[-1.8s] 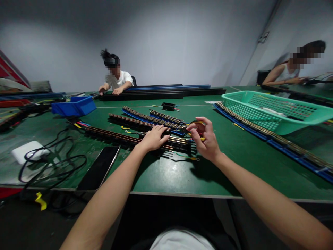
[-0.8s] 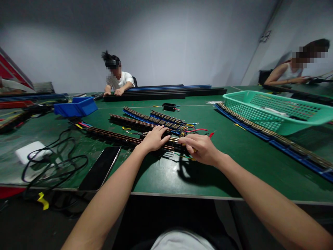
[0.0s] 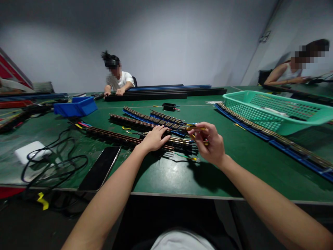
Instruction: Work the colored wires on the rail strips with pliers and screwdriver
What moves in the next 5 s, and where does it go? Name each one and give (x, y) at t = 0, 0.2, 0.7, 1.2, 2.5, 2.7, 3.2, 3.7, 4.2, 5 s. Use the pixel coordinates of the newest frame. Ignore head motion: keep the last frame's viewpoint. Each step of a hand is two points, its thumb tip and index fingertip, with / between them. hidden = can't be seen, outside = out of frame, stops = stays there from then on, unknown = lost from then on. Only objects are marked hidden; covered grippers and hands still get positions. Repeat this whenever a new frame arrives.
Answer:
yellow-handled pliers: (198, 132) (199, 132) (199, 132) (200, 133) (213, 128) (217, 126) (208, 126) (186, 136) (195, 135) (203, 125)
right hand: (195, 136)/(196, 127) (196, 135)/(197, 125) (197, 134)/(199, 125) (197, 135)/(198, 127) (220, 124)/(218, 117) (224, 122)/(224, 112) (205, 126)/(207, 117) (189, 147)/(178, 146) (194, 139)/(187, 133) (199, 124)/(203, 115)

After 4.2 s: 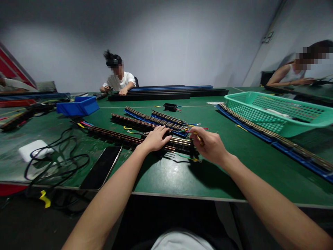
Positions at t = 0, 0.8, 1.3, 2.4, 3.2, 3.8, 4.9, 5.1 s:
yellow-handled pliers: (197, 135) (204, 125) (190, 130) (194, 140) (193, 142) stops
right hand: (195, 139)/(189, 134) (200, 125)/(205, 116) (194, 137)/(184, 133) (199, 129)/(198, 124) (195, 126)/(198, 132) (190, 134)/(195, 129) (191, 140)/(189, 123) (191, 136)/(189, 124)

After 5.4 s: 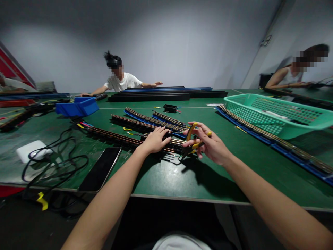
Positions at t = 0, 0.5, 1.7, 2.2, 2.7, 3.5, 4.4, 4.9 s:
yellow-handled pliers: (193, 141) (215, 126) (194, 162) (214, 129) (223, 128) (192, 141) (196, 136) (213, 128)
black wire with yellow ring terminal: (187, 157) (188, 164) stops
right hand: (197, 127)/(190, 123) (230, 112)/(223, 109) (198, 167)/(181, 161) (203, 126)/(209, 123) (222, 123)/(227, 114) (185, 141)/(183, 133) (188, 138)/(190, 128) (207, 128)/(214, 118)

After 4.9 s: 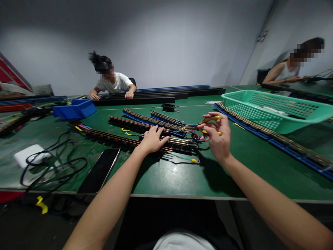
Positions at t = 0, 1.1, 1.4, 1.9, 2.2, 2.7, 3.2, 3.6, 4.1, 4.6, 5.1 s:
yellow-handled pliers: (210, 126) (200, 128) (205, 126) (208, 124) (209, 122) (204, 124) (206, 124) (191, 134) (201, 125) (206, 124) (194, 136)
right hand: (204, 126)/(210, 116) (197, 132)/(197, 122) (208, 124)/(211, 116) (206, 129)/(210, 115) (208, 126)/(215, 113) (200, 130)/(203, 117) (201, 128)/(205, 116) (194, 137)/(183, 135) (196, 128)/(199, 118) (201, 121)/(202, 114) (206, 130)/(198, 121)

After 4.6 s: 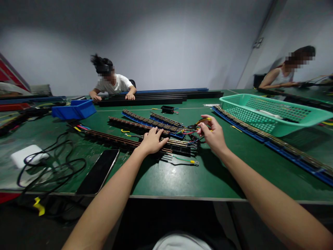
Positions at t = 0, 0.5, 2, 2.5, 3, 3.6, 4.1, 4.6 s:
yellow-handled pliers: (204, 126) (193, 138) (191, 144) (190, 143) (188, 142) (216, 124) (199, 140) (181, 160)
right hand: (200, 123)/(201, 117) (205, 132)/(197, 123) (190, 128)/(194, 136) (190, 132)/(188, 130) (185, 147)/(180, 133) (216, 127)/(216, 108) (197, 144)/(189, 129) (190, 160)/(173, 150)

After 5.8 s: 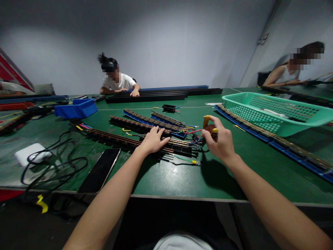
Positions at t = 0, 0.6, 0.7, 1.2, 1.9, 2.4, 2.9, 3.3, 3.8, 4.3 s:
yellow-handled pliers: (209, 128) (206, 129) (203, 130) (197, 132) (195, 133) (196, 132) (201, 131) (199, 132) (178, 144) (187, 146)
right hand: (203, 129)/(205, 118) (201, 130)/(205, 117) (197, 133)/(202, 119) (192, 136)/(196, 121) (190, 137)/(192, 122) (191, 135)/(194, 121) (194, 134)/(200, 119) (192, 135)/(197, 120) (184, 149)/(171, 147) (185, 147)/(178, 140)

